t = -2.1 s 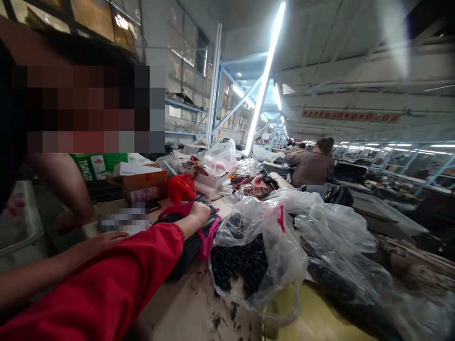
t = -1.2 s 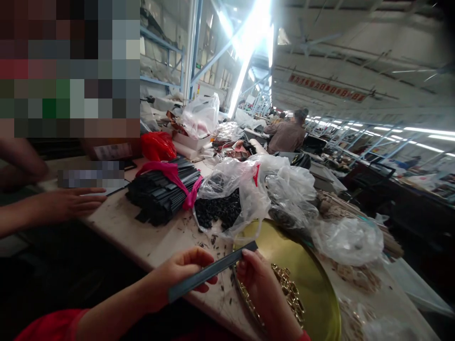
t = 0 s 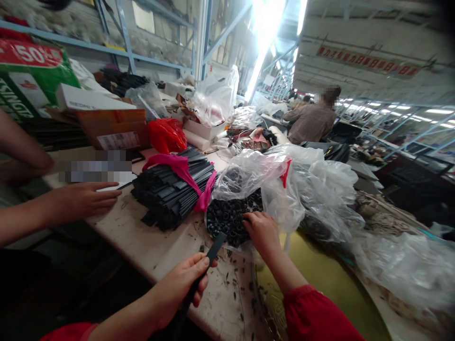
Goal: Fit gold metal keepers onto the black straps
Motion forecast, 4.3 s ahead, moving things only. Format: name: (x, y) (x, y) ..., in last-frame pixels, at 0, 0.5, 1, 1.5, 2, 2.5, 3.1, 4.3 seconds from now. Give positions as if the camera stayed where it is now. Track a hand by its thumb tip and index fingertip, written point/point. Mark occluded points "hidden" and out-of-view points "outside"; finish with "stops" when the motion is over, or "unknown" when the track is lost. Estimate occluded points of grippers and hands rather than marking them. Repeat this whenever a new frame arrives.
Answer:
black strap: (198, 278) (192, 276) outside outside outside outside outside (241, 337)
gold metal keeper: hidden hidden hidden hidden hidden hidden (309, 299) (299, 299)
small black loop: hidden (248, 251) outside outside hidden hidden hidden hidden
left hand: (212, 259)/(214, 267) (212, 264)/(214, 259) outside outside outside outside outside outside
right hand: (245, 221)/(242, 218) (252, 250)/(249, 243) outside/(246, 331) outside outside/(262, 323) (313, 297)/(314, 300) (315, 296)/(311, 294) (300, 303)/(301, 311)

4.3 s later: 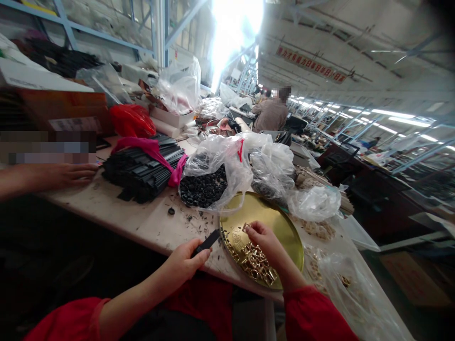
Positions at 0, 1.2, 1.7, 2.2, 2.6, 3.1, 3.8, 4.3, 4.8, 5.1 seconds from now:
black strap: (205, 244) (196, 267) (197, 270) (196, 267) (194, 254) (175, 231) (178, 236) (183, 264) (184, 262) (186, 269)
gold metal keeper: (245, 227) (210, 256) (205, 262) (190, 268) (187, 255) (167, 235) hidden hidden (194, 260) (213, 263)
left hand: (213, 251)/(208, 258) (196, 271)/(196, 285) (197, 277)/(194, 288) (193, 275)/(187, 281) (192, 261)/(186, 268) (172, 236)/(173, 235) (180, 237)/(177, 247) (189, 265)/(194, 256) (194, 262)/(186, 264) (196, 273)/(196, 273)
right hand: (245, 228)/(247, 234) (207, 261)/(210, 248) (206, 264)/(208, 264) unknown

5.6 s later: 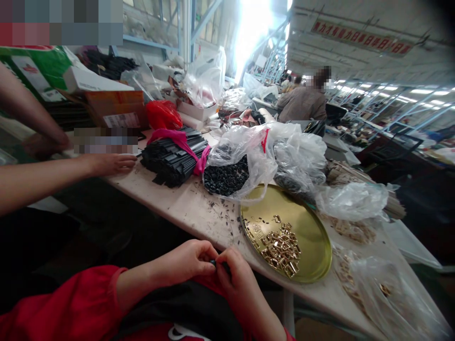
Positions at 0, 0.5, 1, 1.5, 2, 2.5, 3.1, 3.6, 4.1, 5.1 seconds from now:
black strap: (213, 262) (216, 262) (216, 248) (216, 233) (202, 205) stops
black strap: hidden hidden hidden hidden hidden hidden (205, 215) (201, 216) (220, 208) (221, 232)
small black loop: hidden hidden hidden hidden hidden hidden hidden hidden (232, 199) (230, 226)
left hand: (214, 271)/(219, 267) (216, 264)/(222, 263) (217, 255)/(206, 269) (219, 239)/(211, 253) (197, 172)/(196, 174) (182, 158)/(181, 160) (212, 198)/(212, 203) (210, 197)/(211, 202) (220, 209)/(218, 220) (219, 233)/(213, 246)
right hand: (219, 265)/(217, 268) (223, 261)/(221, 266) (224, 249)/(218, 248) (223, 237)/(218, 233) (217, 212)/(215, 207) (217, 214)/(213, 208) (198, 218)/(194, 231) (232, 188)/(232, 191) (235, 199)/(236, 198) (229, 228)/(227, 224)

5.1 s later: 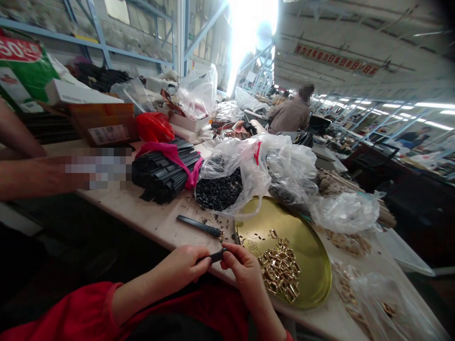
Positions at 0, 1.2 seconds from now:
left hand: (213, 259)/(205, 275) (130, 212)/(135, 232)

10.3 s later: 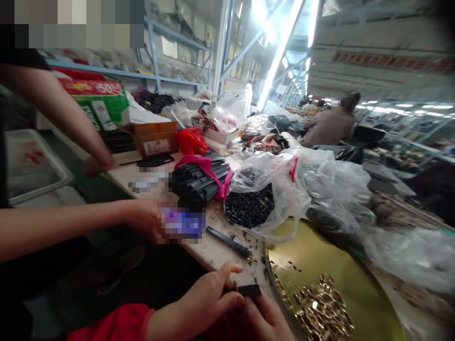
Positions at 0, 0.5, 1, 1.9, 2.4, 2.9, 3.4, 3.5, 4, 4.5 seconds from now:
black strap: (245, 292) (238, 253) (232, 264) (245, 255) (236, 281) (233, 293) (229, 286) (227, 287) (229, 311) (228, 328)
gold metal keeper: (234, 286) (235, 275) (237, 265) hidden hidden hidden (245, 291) hidden hidden hidden
small black loop: hidden hidden (258, 224) (253, 255) (243, 277) (241, 289) (239, 301) (237, 300) (232, 316) (231, 330)
left hand: (242, 299)/(244, 284) (240, 255)/(236, 264) (238, 254)/(237, 264) (247, 259)/(243, 269) (239, 290)/(243, 292) (234, 295)/(232, 280) (241, 293)/(230, 288) (238, 296)/(234, 292) (234, 326)/(237, 314) (228, 340)/outside
right hand: (245, 298)/(240, 301) (251, 217)/(249, 217) (256, 229)/(252, 220) (256, 259)/(258, 256) (246, 282)/(246, 276) (260, 297)/(251, 296) (242, 298)/(243, 296) (242, 295)/(246, 298) (235, 316)/(232, 313) (233, 329)/(231, 324)

